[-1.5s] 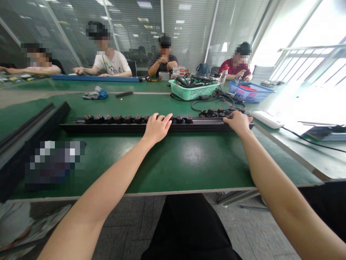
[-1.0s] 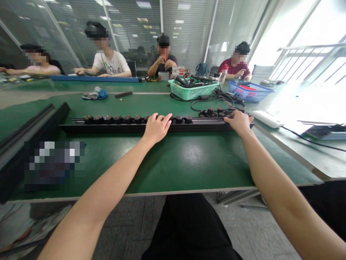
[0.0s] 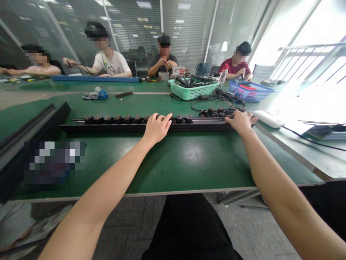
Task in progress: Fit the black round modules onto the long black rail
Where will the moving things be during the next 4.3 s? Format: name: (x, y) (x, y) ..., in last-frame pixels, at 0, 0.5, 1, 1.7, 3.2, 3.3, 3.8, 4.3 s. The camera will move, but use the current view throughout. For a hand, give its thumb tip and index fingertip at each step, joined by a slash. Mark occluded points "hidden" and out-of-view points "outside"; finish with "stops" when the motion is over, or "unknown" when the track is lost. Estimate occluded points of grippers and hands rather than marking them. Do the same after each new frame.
right hand: (225, 118)/(231, 118) (226, 118)/(232, 118) (227, 118)/(233, 118) (230, 118)/(234, 119) (232, 118)/(236, 118) (232, 119)/(236, 119) (232, 119)/(237, 119) (233, 118)/(239, 117)

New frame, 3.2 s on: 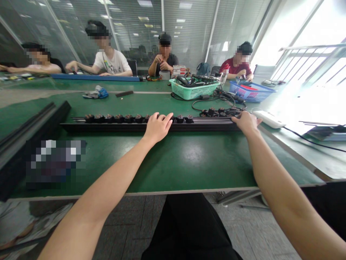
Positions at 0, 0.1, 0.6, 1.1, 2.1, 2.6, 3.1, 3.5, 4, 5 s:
black round module: (238, 116) (238, 116) (239, 116) (239, 116) (242, 117) (243, 117) (243, 117) stops
right hand: (232, 118)/(237, 118) (232, 119)/(237, 119) (233, 119)/(238, 119) (233, 118)/(239, 117) (235, 118)/(239, 119) (236, 118)/(241, 119) (236, 117)/(240, 119) (237, 119)/(241, 118) (237, 118)/(241, 118) (240, 118)/(244, 118)

